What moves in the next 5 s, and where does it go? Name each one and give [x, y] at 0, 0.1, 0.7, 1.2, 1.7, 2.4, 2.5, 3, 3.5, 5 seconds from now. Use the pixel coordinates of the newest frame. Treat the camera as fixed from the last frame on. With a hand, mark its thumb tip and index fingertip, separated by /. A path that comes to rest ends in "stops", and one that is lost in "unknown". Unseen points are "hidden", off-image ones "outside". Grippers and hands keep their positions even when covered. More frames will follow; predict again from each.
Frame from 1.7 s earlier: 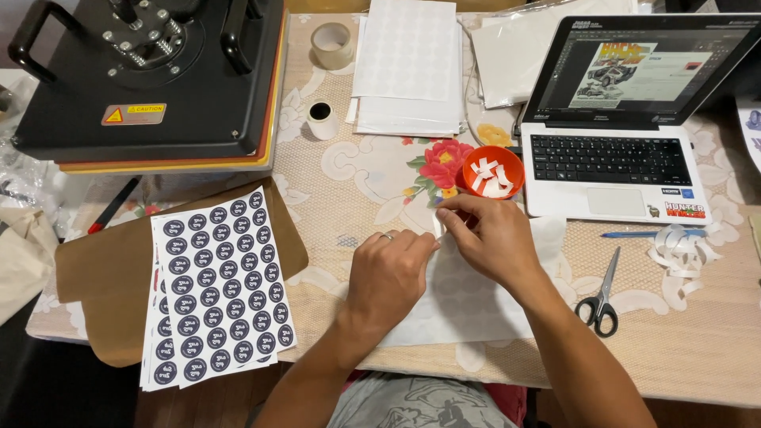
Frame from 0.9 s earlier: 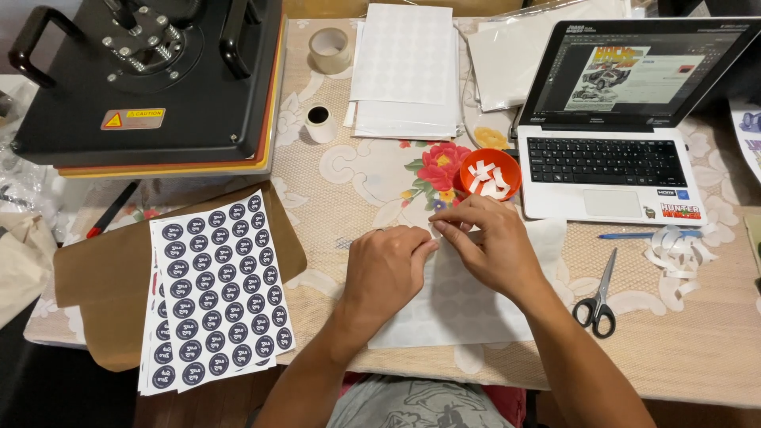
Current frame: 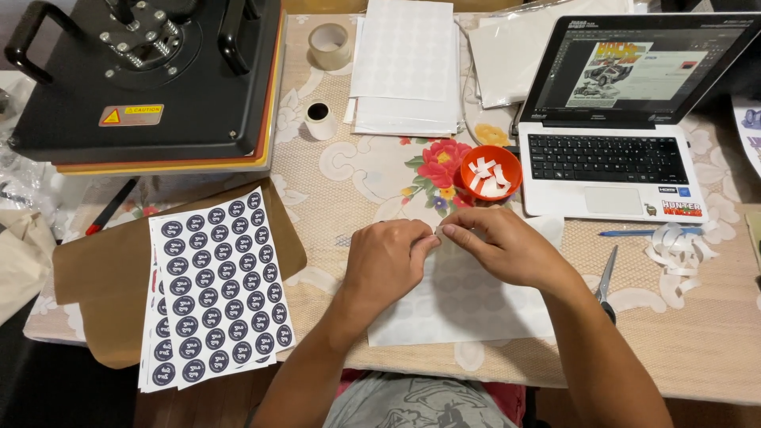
white sheet with faint circle pattern: [461, 287] [461, 287] [459, 290] [462, 286] [466, 285] [466, 282] [466, 282] [461, 275] [456, 269] [429, 196]
left hand: [431, 239]/[430, 240] [432, 240]/[431, 240] [427, 236]/[428, 242] [426, 236]/[429, 245] [430, 238]/[433, 249] [431, 237]/[434, 243] [428, 236]/[431, 242] [415, 227]/[421, 230] [423, 235]/[423, 223] [367, 171]/[366, 166]
right hand: [446, 228]/[436, 236] [446, 230]/[437, 238] [454, 233]/[435, 233] [439, 234]/[431, 221] [445, 252]/[431, 223] [443, 246]/[437, 219] [441, 245]/[433, 218] [497, 235]/[487, 214] [498, 239]/[491, 212] [483, 215]/[484, 212]

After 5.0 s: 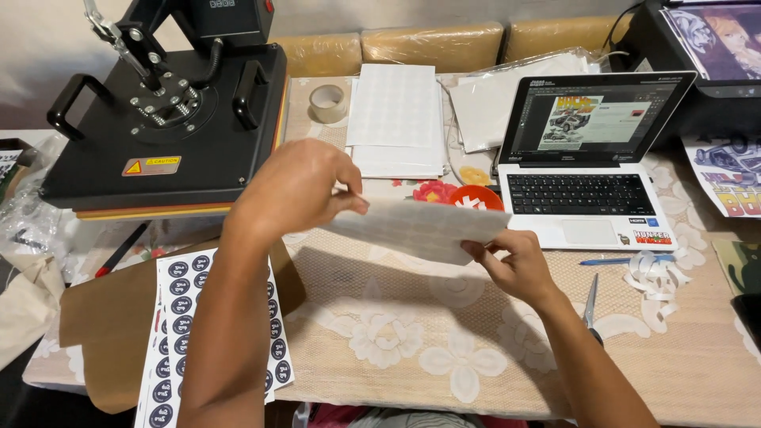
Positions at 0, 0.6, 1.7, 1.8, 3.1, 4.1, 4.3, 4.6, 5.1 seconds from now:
white sheet with faint circle pattern: [416, 228] [423, 214] [397, 185] [393, 186] [394, 82] [393, 108] [391, 109] [395, 107] [399, 108]
left hand: [359, 206]/[357, 203] [348, 227]/[334, 234] [344, 213]/[340, 201] [341, 211]/[337, 199] [358, 103]/[356, 92] [354, 107]/[345, 102] [352, 110]/[355, 107] [361, 115]/[353, 118] [380, 118]/[343, 117]
right hand: [467, 246]/[468, 243] [497, 223]/[522, 195] [459, 229]/[468, 213] [456, 238]/[464, 220] [413, 308]/[418, 310] stops

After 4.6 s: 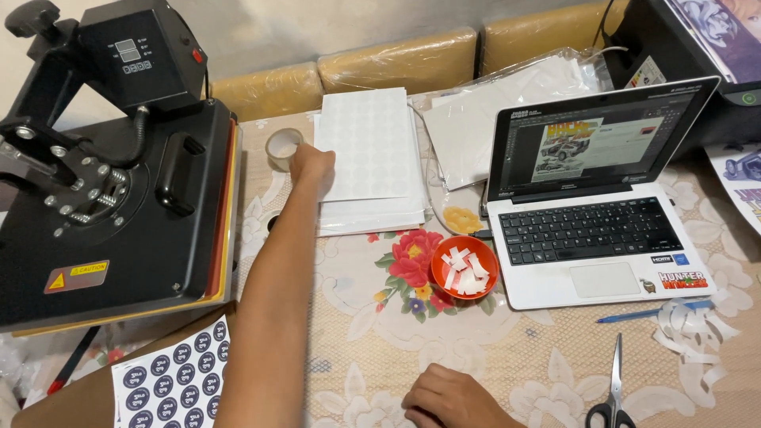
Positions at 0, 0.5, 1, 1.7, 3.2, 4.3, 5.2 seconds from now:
left hand: [328, 160]/[320, 162] [349, 161]/[309, 163] [350, 162]/[305, 167] [351, 172]/[319, 179] [336, 165]/[321, 170] [342, 175]/[326, 173] [343, 178]/[324, 183]
right hand: [402, 411]/[408, 409] [404, 415]/[408, 413] [406, 414]/[410, 413] [405, 414]/[410, 412] [407, 167]/[424, 157] [414, 158]/[422, 152] [409, 164]/[416, 149]

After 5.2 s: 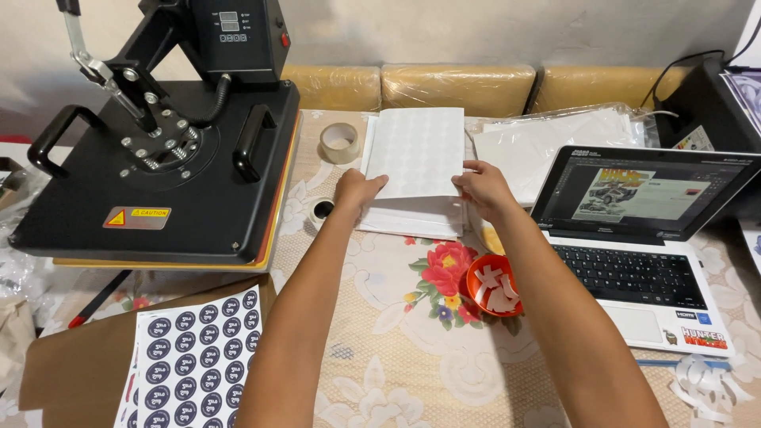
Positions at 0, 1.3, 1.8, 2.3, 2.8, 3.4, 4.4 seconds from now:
white sheet with faint circle pattern: [416, 152] [416, 168] stops
left hand: [390, 180]/[368, 182] [351, 350]/[345, 284] outside outside [378, 271]/[366, 256] [368, 242]/[357, 234] [368, 236]/[362, 229]
right hand: [455, 181]/[462, 169] [426, 272]/[420, 255] [396, 243]/[390, 240] [396, 239]/[389, 236] [393, 240]/[386, 238] [396, 236]/[392, 232] [388, 234]/[385, 227]

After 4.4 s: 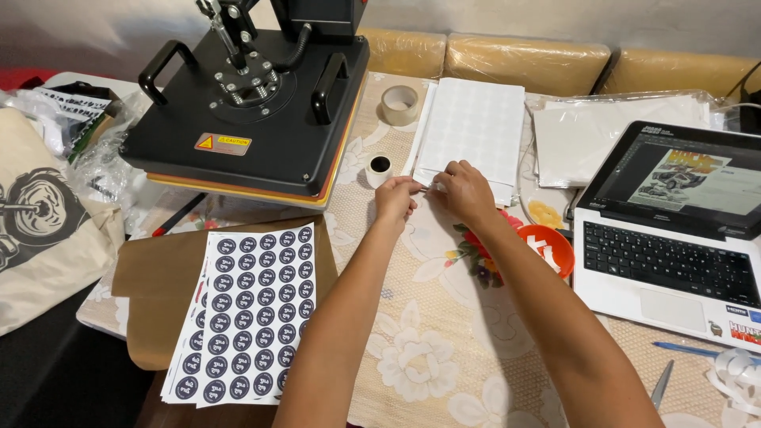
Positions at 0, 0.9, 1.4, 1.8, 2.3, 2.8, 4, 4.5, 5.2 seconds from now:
left hand: [419, 187]/[413, 182] [428, 193]/[423, 182] [430, 209]/[427, 209] [438, 211]/[434, 206] [442, 208]/[443, 188] [453, 207]/[451, 210] [469, 220]/[463, 199] [464, 224]/[460, 204] [464, 232]/[457, 214]
right hand: [437, 189]/[435, 182] [440, 187]/[445, 186] [445, 191]/[447, 186] [454, 187]/[457, 184] [475, 188]/[474, 184] [471, 194]/[473, 190] [494, 201]/[501, 200] [484, 192]/[479, 187] [467, 203]/[469, 201]

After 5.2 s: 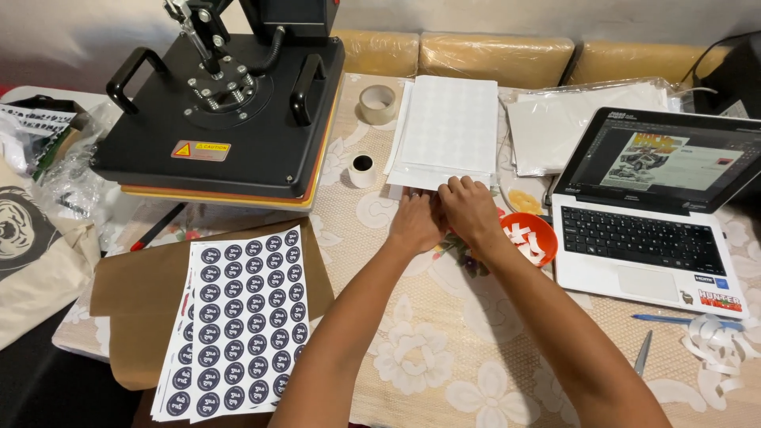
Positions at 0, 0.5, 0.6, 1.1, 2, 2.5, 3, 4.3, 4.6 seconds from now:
glossy blank white sheet: [428, 178] [436, 183] [436, 183] [439, 186] [441, 187] [437, 192] [433, 197] [449, 371] [446, 371]
stack of blank white sheets: hidden [394, 205] [394, 204] [394, 220] [397, 223] [438, 246] hidden [445, 207] [447, 195]
left hand: [445, 226]/[437, 210] [440, 227]/[435, 219] [438, 231]/[435, 224] [458, 240]/[446, 221] [474, 251]/[452, 230] [475, 221]/[454, 204] [471, 205]/[455, 177] [430, 226]/[424, 233] [432, 209]/[433, 218]
right hand: [446, 199]/[448, 197] [451, 207]/[451, 204] [452, 209]/[451, 204] [455, 220]/[452, 217] [454, 220]/[454, 211] [452, 227]/[448, 221] [438, 234]/[434, 232] outside outside

